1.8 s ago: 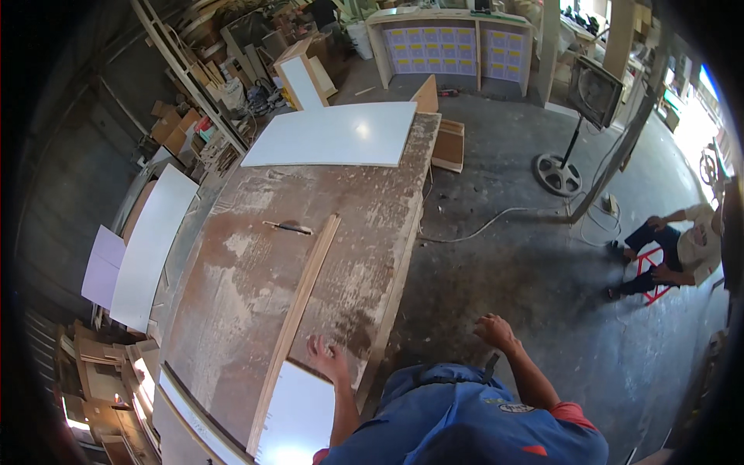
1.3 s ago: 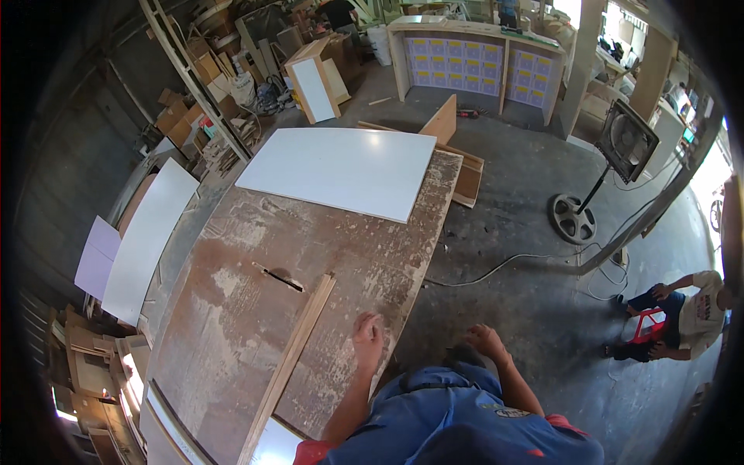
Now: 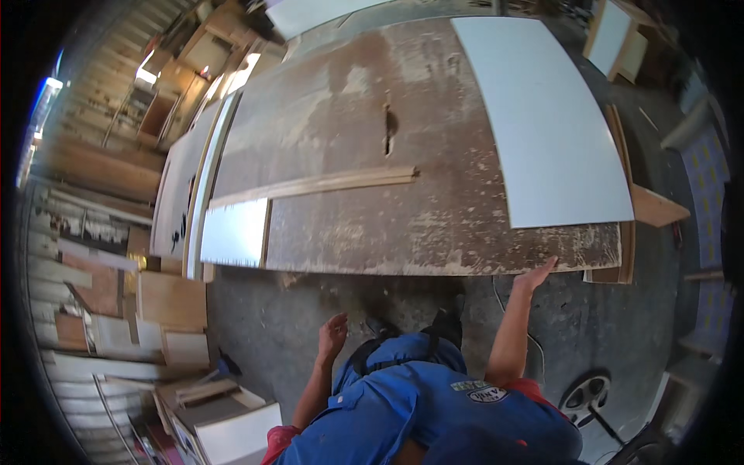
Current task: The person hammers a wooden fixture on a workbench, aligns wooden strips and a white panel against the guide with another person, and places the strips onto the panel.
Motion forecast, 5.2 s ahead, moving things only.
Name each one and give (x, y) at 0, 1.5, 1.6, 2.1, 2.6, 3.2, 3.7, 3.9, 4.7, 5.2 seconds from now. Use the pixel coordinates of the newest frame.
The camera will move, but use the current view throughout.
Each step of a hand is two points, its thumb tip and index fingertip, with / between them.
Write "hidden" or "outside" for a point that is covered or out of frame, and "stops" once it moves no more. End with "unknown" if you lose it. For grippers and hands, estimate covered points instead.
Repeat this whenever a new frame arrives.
small white panel with notched edges: (235, 234) (226, 234) (229, 234) (235, 235) (239, 228) (240, 225) (239, 229) (242, 226) (249, 216) (252, 213)
left hand: (343, 320)/(344, 314) (220, 241)/(218, 234) (225, 220)/(222, 212) (245, 199)/(245, 194) (245, 193)/(246, 189) (246, 190)/(248, 186) (245, 187)/(247, 185) (245, 184)/(247, 182) (246, 178)/(248, 176) (247, 175)/(249, 173)
right hand: (555, 253)/(549, 256) (239, 267)/(238, 253) (240, 269)/(238, 253) (239, 269)/(236, 252) (229, 265)/(231, 245) (230, 261)/(234, 241) (230, 259)/(234, 239) (233, 256)/(236, 236) (227, 249)/(234, 229) (228, 247)/(234, 225)

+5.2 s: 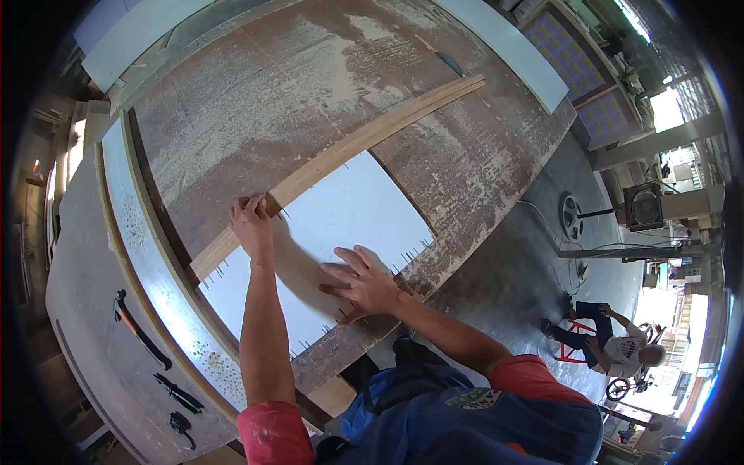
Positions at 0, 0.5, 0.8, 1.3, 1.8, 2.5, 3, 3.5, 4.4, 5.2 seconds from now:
bundle of long wooden strips: (331, 160) (317, 167) (311, 169) (321, 158) (320, 156) (329, 153) (336, 148) (336, 147) (307, 164) (304, 157)
left hand: (262, 198)/(262, 193) (264, 196)/(265, 190) (262, 194)/(264, 188) (259, 193)/(260, 186) (257, 190)/(257, 186) (254, 194)/(255, 188) (253, 194)/(254, 188) (253, 194)/(253, 188) (257, 188)/(259, 183) (256, 185)/(258, 178)
right hand: (345, 324)/(324, 284) (344, 319)/(326, 282) (339, 316)/(325, 278) (338, 315)/(320, 278) (338, 313)/(318, 274) (412, 100)/(429, 86) (411, 98)/(427, 85) (412, 98)/(426, 85) (350, 308)/(333, 283) (343, 292)/(330, 273)

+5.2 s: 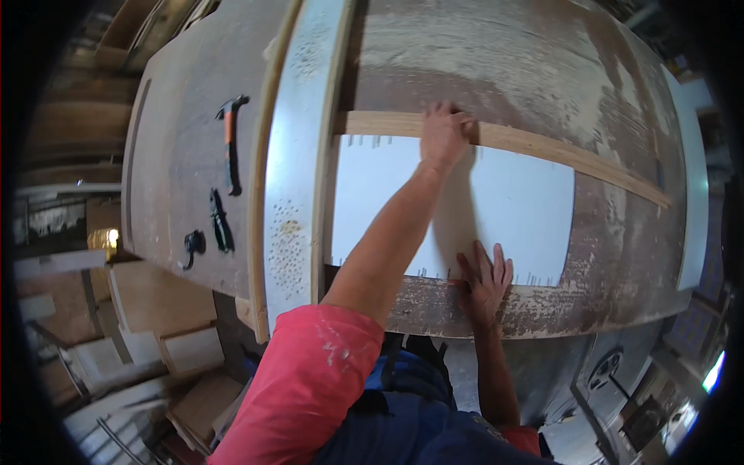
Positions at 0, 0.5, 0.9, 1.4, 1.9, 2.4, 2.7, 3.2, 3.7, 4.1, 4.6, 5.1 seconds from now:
bundle of long wooden strips: (517, 139) (541, 148) (546, 150) (548, 149) (553, 152) (556, 152) (556, 153) (534, 147) (551, 151) stops
right hand: (455, 274)/(461, 251) (602, 178)/(621, 179) (606, 172)/(624, 173) (617, 174)/(635, 178) (628, 173)/(644, 182) (631, 174)/(646, 183) stops

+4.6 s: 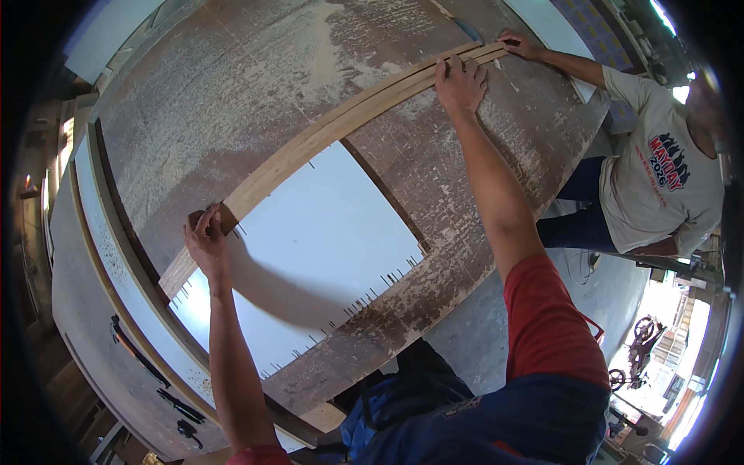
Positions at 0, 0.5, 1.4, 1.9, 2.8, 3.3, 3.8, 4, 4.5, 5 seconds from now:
bundle of long wooden strips: (317, 137) (322, 134) (325, 131) (325, 132) (323, 134) (317, 136) (294, 155) (280, 166) (280, 163) (299, 143)
right hand: (440, 60)/(456, 54) (440, 61)/(456, 54) (441, 61)/(456, 55) (441, 62)/(456, 57) (438, 62)/(450, 48) (440, 63)/(442, 50) (360, 235)/(350, 209) (329, 337)/(313, 307) (328, 327)/(312, 301) (320, 332)/(303, 306)

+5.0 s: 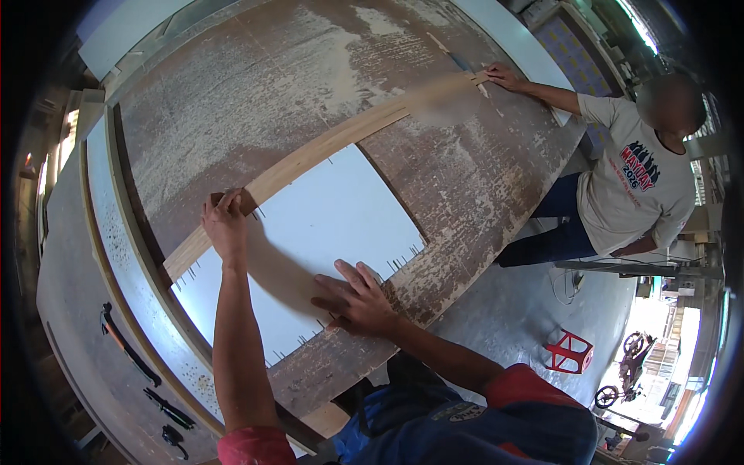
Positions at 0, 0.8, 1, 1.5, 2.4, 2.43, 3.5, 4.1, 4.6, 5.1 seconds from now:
small white panel with notched edges: (300, 249) (297, 247) (297, 246) (295, 244) (300, 255) (300, 256) (336, 306) stops
bundle of long wooden strips: (320, 149) (317, 146) (317, 146) (312, 145) (319, 153) (319, 154) (350, 173) stops
left hand: (237, 195)/(237, 189) (232, 191)/(233, 185) (232, 191)/(233, 185) (234, 189)/(235, 184) (240, 199)/(241, 193) (241, 200)/(242, 195) (390, 328)/(391, 318) (492, 296)/(495, 276) (502, 264)/(494, 264) (482, 310)/(475, 309)

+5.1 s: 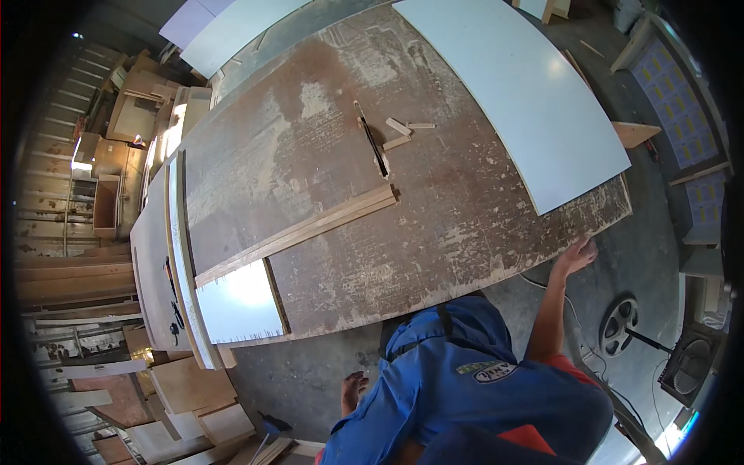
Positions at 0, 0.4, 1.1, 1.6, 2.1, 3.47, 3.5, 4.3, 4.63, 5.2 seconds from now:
small white panel with notched edges: (241, 305) (241, 305) (241, 305) (241, 305) (241, 305) (237, 307) (235, 306) (148, 365) (140, 377) (167, 381)
small wooden offcut block: (399, 126) (399, 126) (399, 126) (399, 126) (429, 276) hidden hidden hidden hidden hidden
small wooden offcut block: (396, 142) (396, 142) (465, 218) hidden hidden hidden hidden hidden hidden hidden
thin wooden offcut: (422, 126) (419, 126) (438, 143) (451, 155) hidden hidden hidden hidden hidden hidden
left hand: (361, 369)/(364, 366) (389, 361)/(389, 357) (373, 353)/(375, 349) (379, 382)/(382, 380) (388, 384)/(390, 381) (354, 412)/(357, 409) (349, 412)/(351, 408) (269, 395)/(270, 393) (267, 417)/(268, 415) (260, 421)/(262, 419)
right hand: (578, 223)/(581, 223) (423, 145)/(421, 129) (463, 171)/(464, 166) (447, 164)/(457, 162) (449, 268)/(451, 271) (276, 287)/(287, 275) (277, 285)/(287, 275) (138, 355)/(139, 338) (122, 374)/(119, 359) (155, 377)/(155, 372)

